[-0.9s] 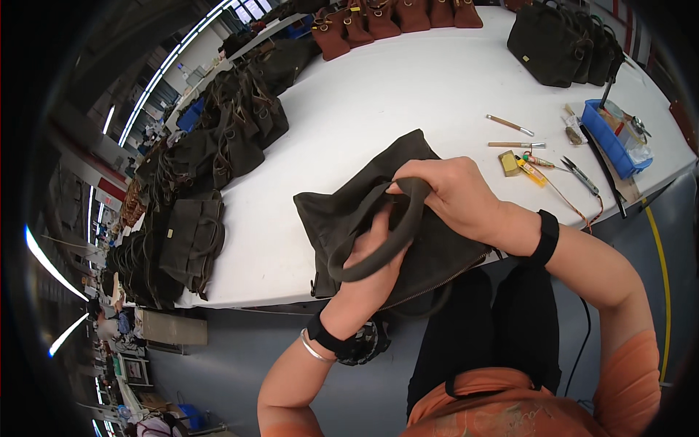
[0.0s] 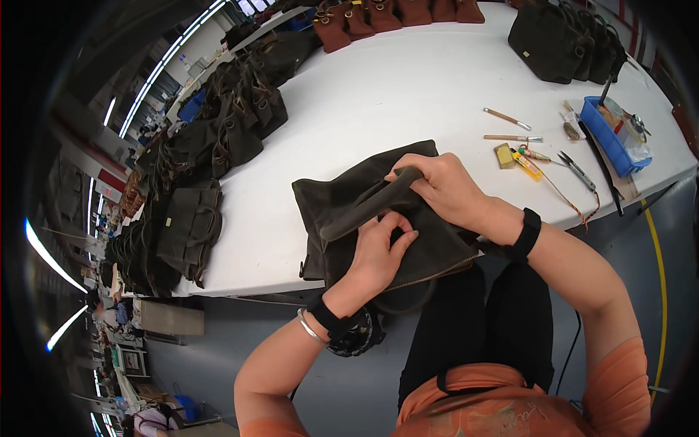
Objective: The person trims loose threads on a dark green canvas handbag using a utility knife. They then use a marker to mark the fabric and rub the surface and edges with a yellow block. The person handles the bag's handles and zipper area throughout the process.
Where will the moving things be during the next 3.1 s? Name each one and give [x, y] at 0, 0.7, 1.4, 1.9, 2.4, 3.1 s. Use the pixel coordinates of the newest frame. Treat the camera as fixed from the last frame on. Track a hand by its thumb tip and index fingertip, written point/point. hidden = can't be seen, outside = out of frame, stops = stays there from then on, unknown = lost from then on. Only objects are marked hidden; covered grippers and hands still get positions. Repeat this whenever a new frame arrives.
dark green canvas handbag: [384, 227] [385, 232] [382, 234] [392, 232] [403, 222] [402, 218]
left hand: [414, 235]/[407, 226] [428, 266]/[419, 263] [369, 296]/[368, 298] [405, 196]/[388, 151] [406, 194]/[384, 158] [432, 193]/[391, 148]
right hand: [407, 176]/[397, 172] [402, 195]/[406, 189] [392, 199]/[412, 206] [396, 216]/[416, 218] [516, 166]/[512, 161] [564, 168]/[559, 159]

